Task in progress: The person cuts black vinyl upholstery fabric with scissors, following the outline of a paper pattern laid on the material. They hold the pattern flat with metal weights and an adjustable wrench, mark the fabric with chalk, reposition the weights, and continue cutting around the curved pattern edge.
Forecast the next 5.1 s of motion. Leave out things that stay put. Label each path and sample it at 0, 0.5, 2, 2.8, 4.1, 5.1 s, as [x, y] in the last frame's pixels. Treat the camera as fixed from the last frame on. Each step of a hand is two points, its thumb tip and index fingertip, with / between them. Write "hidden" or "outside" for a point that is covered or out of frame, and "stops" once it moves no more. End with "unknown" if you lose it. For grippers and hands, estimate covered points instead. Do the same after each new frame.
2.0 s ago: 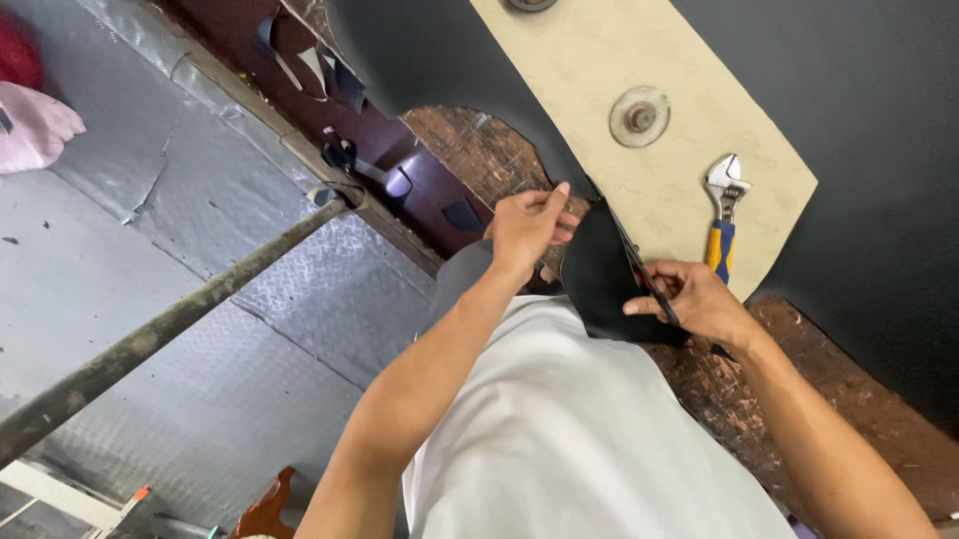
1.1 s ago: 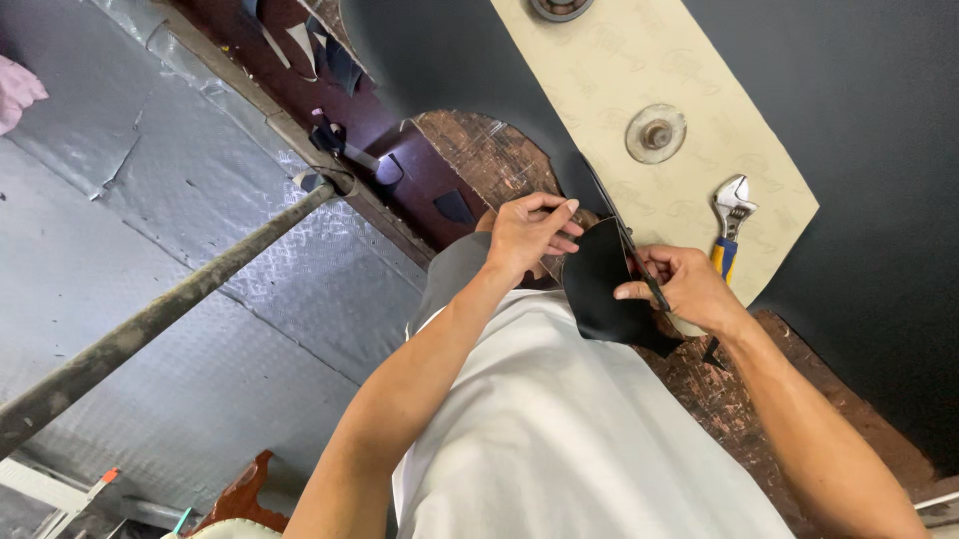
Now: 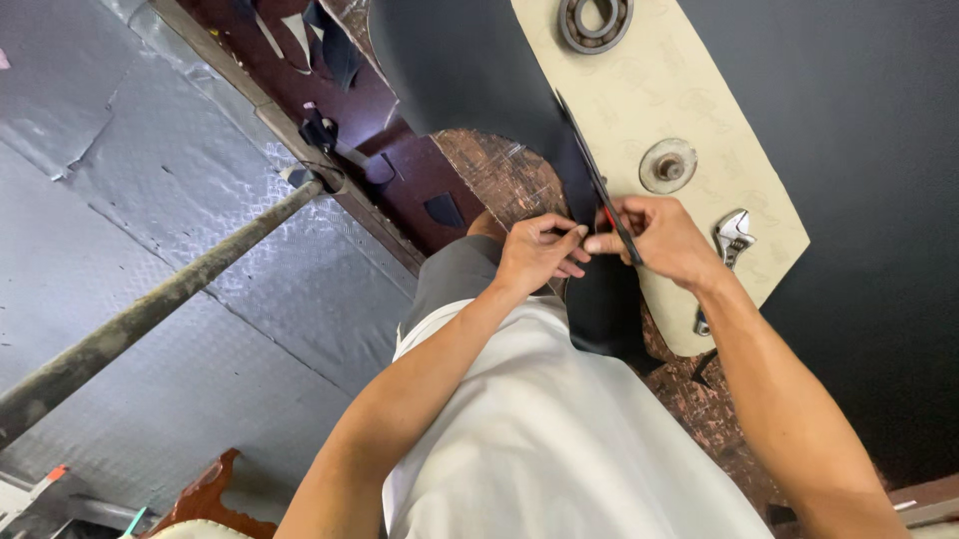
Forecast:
scissors with red and black handles: [596, 183] [576, 144] [741, 365] [721, 342] [815, 281] [795, 234]
left hand: [582, 229]/[583, 233] [580, 231]/[582, 236] [569, 296]/[575, 261] [547, 257]/[564, 229] [737, 248]/[744, 226] [736, 248]/[742, 229]
right hand: [591, 247]/[602, 230] [571, 208]/[581, 193] [702, 398]/[710, 386] [699, 383]/[697, 369] [812, 327]/[812, 306] [793, 286]/[794, 261]

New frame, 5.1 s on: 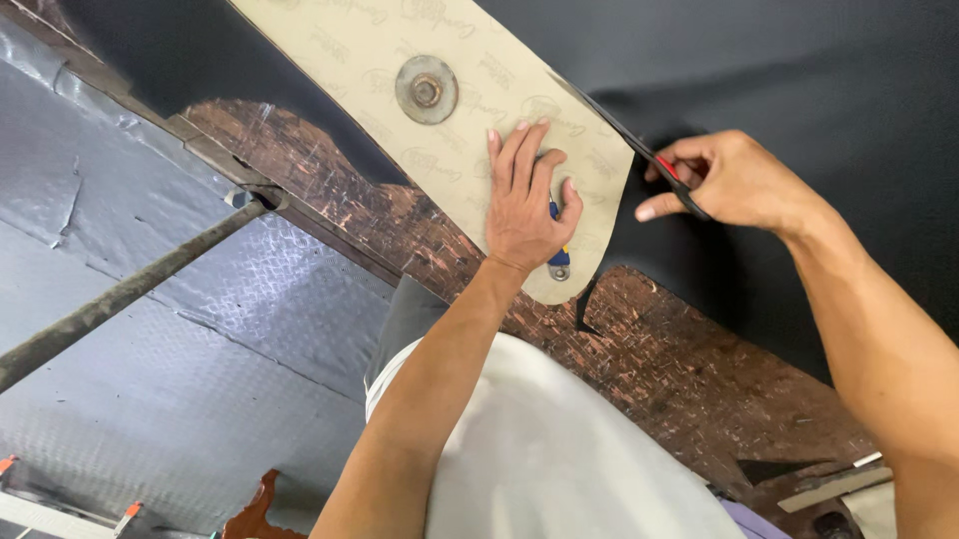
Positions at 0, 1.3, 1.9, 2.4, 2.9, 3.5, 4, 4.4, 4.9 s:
scissors with red and black handles: [644, 153] [584, 97] [559, 81] [540, 67] [491, 28] outside outside outside outside
left hand: [566, 183]/[560, 158] [560, 185]/[557, 154] [371, 73]/[335, 8] outside outside outside outside outside [315, 29]/outside
right hand: [648, 216]/[659, 186] [575, 162]/[599, 133] [561, 150]/[586, 111] [535, 127]/[561, 95] [485, 93]/[512, 57] [419, 37]/outside [377, 8]/outside outside [390, 89]/[441, 66]

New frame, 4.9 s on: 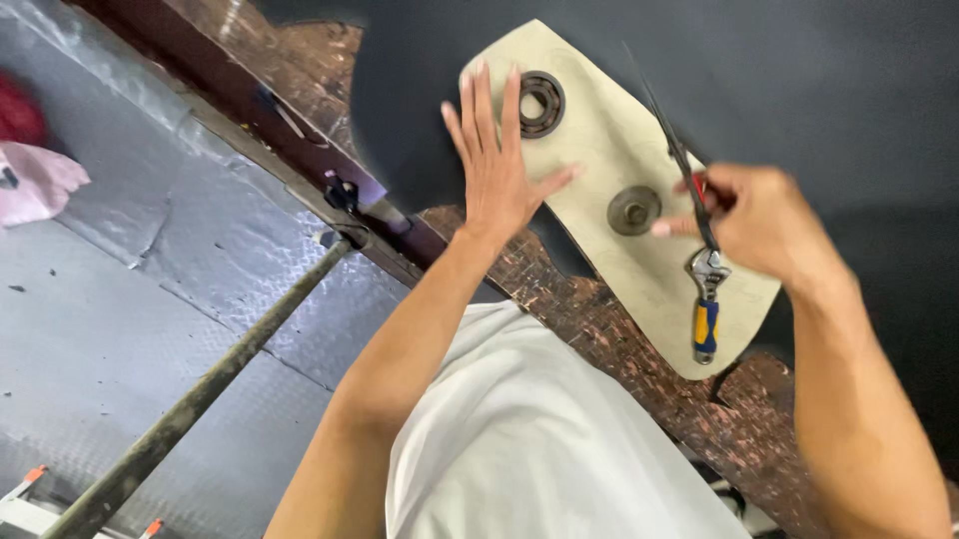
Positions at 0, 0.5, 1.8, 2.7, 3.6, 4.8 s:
scissors with red and black handles: [679, 157] [555, 221] [499, 203] [430, 183] [411, 140] [433, 106]
left hand: [577, 170]/[507, 79] [472, 161]/[456, 152] [441, 152]/[434, 148] [400, 140]/[385, 140] [362, 93]/[343, 90] [354, 83]/[331, 81]
right hand: [656, 229]/[686, 209] [555, 284]/[569, 258] [476, 257]/[497, 245] [378, 217]/[399, 214] [343, 148]/[360, 156] [375, 101]/[386, 110]

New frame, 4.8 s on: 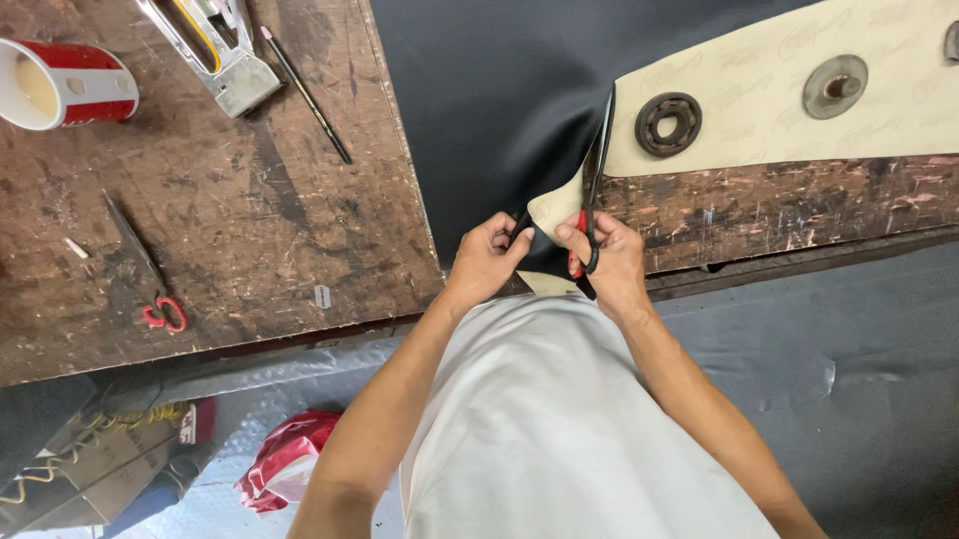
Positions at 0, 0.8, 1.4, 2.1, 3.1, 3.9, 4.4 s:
scissors with red and black handles: [592, 192] [768, 261] [745, 312] [718, 281] outside outside outside
dark ball bearing ring: [667, 124] [667, 124] [667, 124] [667, 124] [730, 121] [787, 120] [857, 168]
round metal disc weight: [835, 87] [835, 87] [835, 87] [835, 87] [835, 87] [833, 72] [892, 128]
left hand: [531, 233]/[517, 247] [608, 224]/[621, 236] [624, 238]/[624, 231] [616, 237]/[615, 235] [783, 122]/[757, 80] [810, 105]/[777, 50] [871, 126]/[818, 143]
right hand: [560, 230]/[565, 226] [701, 300]/[709, 285] [710, 359]/[699, 333] [660, 310]/[673, 292] outside outside outside

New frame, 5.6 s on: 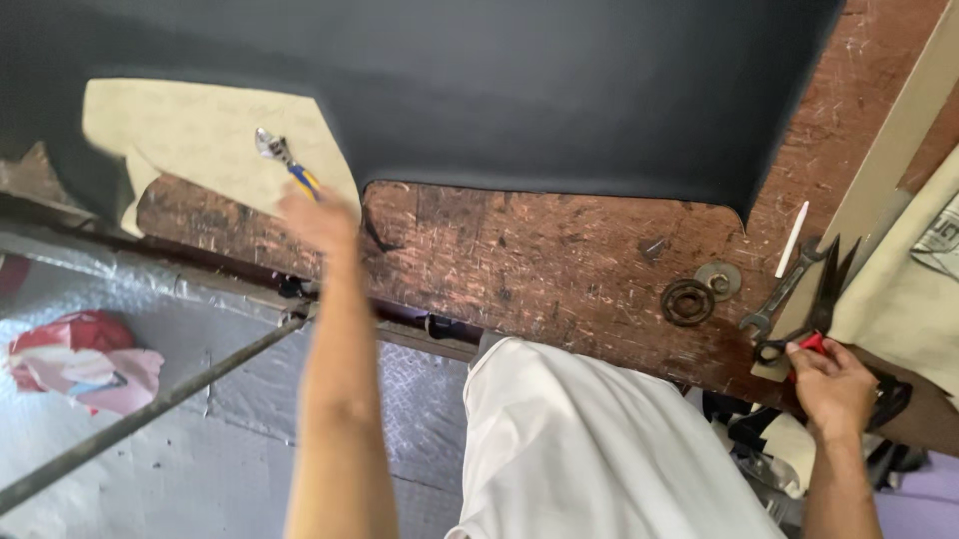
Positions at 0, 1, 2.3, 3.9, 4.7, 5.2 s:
scissors with red and black handles: [821, 311] [812, 335] stops
adjustable wrench with blue and yellow handle: [294, 168] [732, 287] stops
beige pattern piece: [225, 147] [225, 147] [491, 261] outside stops
large black vinyl sheet: [509, 75] [509, 75] [509, 75] [509, 75] [282, 24] [306, 76]
white chalk pencil: [791, 240] [798, 226] [605, 257] [720, 223] [675, 294] [649, 335]
left hand: [319, 172]/[281, 176] [457, 252]/[448, 239] [426, 289]/[414, 281] [173, 3]/[162, 40] [140, 97]/[135, 113] [156, 171]/[109, 180]
right hand: [786, 345]/[819, 338] [789, 245]/[809, 217] [596, 262]/[607, 247] [705, 204]/[704, 210] [635, 192]/[646, 224] [635, 324]/[634, 343]

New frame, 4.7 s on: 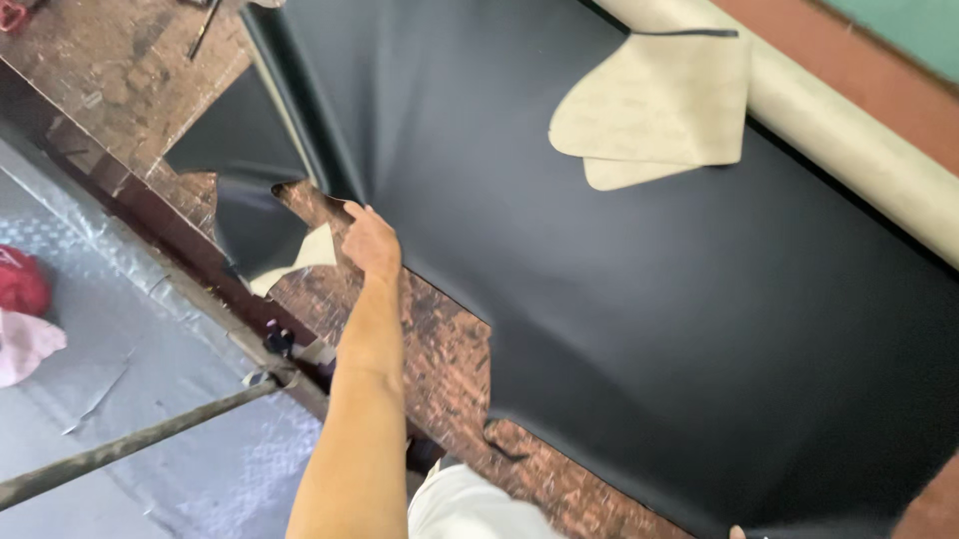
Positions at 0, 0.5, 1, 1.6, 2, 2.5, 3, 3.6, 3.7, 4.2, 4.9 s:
large black vinyl sheet: [599, 277] [647, 359] [648, 522] stops
left hand: [367, 201]/[351, 208] [327, 256]/[282, 244] [640, 500]/[654, 472] outside outside outside outside/[737, 529] outside/[805, 514] [769, 527]/[762, 507] outside outside
right hand: [737, 484]/[740, 519] outside outside outside outside outside outside outside outside outside outside

